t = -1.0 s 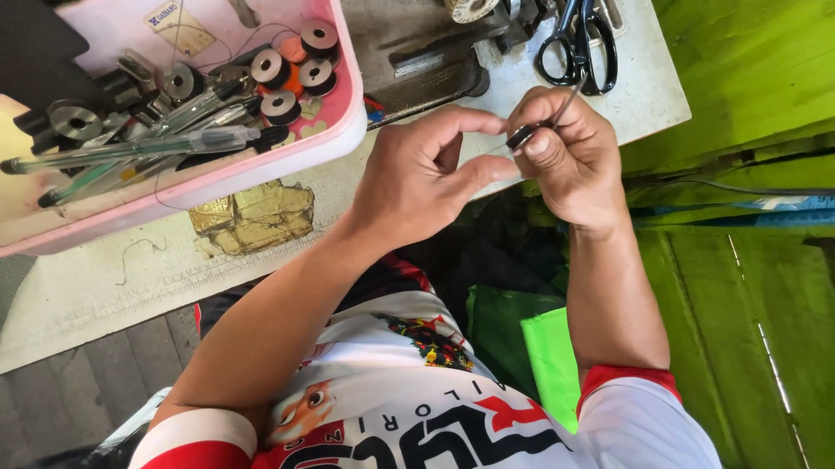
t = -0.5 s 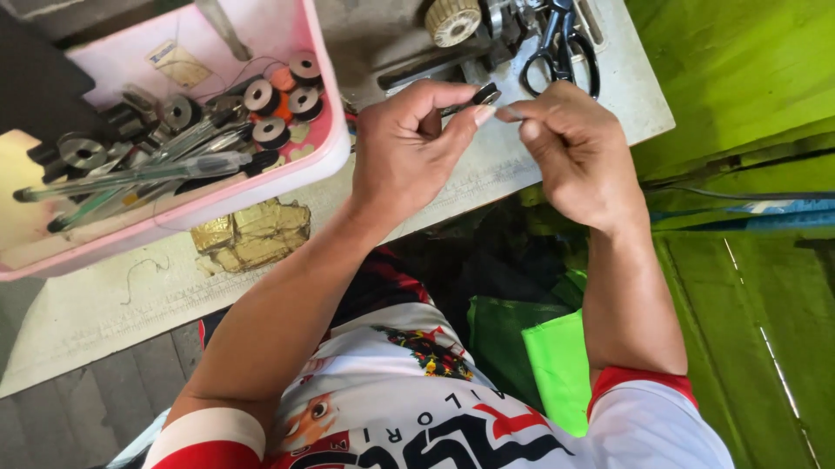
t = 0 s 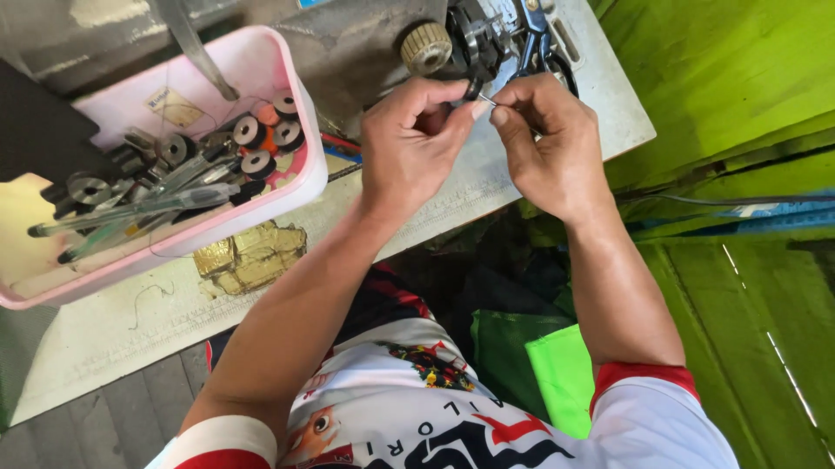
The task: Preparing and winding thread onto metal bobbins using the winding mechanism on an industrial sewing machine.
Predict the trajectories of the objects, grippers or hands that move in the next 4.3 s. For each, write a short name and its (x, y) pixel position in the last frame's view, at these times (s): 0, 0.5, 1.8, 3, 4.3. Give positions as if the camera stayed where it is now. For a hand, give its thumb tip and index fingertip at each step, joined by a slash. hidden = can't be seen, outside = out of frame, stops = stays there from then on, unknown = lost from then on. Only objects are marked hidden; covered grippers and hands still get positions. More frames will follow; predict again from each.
metal bobbin with black thread: (474, 89) (507, 19) outside outside outside
thin metal rod tool: (489, 100) (489, 21) outside outside outside
left hand: (483, 107)/(468, 92) (481, 67)/(492, 49) (459, 162)/(474, 173) (465, 182)/(480, 198) (476, 183)/(495, 195)
right hand: (499, 108)/(501, 113) (534, 9)/(531, 31) outside/(505, 1) outside/(500, 4) outside/(496, 5)

